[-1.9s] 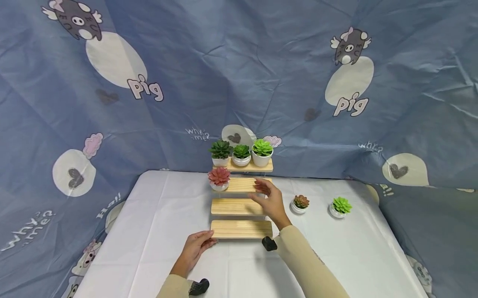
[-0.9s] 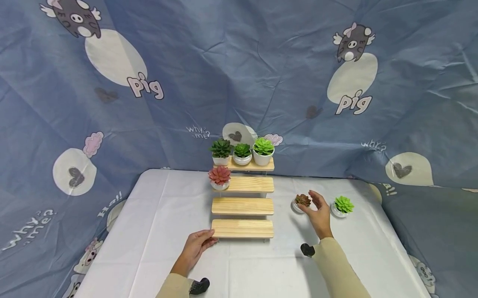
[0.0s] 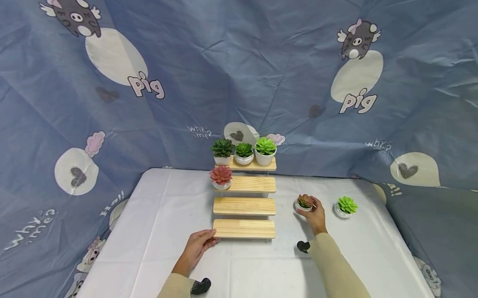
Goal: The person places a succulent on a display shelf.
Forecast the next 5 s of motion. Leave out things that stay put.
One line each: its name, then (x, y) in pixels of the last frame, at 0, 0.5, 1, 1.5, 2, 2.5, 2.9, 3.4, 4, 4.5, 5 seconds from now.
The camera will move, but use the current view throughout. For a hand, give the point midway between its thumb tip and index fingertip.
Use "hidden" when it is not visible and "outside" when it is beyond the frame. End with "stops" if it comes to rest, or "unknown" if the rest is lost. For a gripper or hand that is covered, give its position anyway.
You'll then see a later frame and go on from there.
reddish-brown succulent in white ribbed pot: (304, 204) (304, 203) (304, 200) (302, 193) (291, 186) (271, 183) (257, 180) (247, 180) stops
right hand: (299, 204) (298, 202) (299, 199) (297, 193) (285, 185) (266, 182) (252, 180) (242, 179) (239, 178) (244, 179) (274, 182)

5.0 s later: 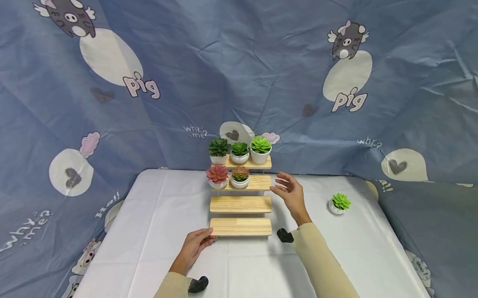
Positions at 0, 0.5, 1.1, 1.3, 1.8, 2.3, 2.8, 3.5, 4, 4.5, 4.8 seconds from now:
bright green succulent in shallow white pot: (339, 204) (339, 204) (339, 204) (339, 204) (339, 203) (339, 203) (336, 205) (324, 199) (310, 191) (292, 184) (283, 182)
right hand: (270, 180) (309, 184) (341, 202) (342, 205) (336, 207) (334, 207) (331, 209) (318, 202) (305, 193) (286, 186) (278, 184)

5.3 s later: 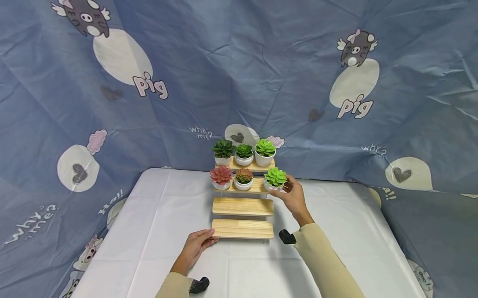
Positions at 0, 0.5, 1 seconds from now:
bright green succulent in shallow white pot: (275, 180) (269, 179) (265, 179)
right hand: (270, 182) (264, 181) (260, 181)

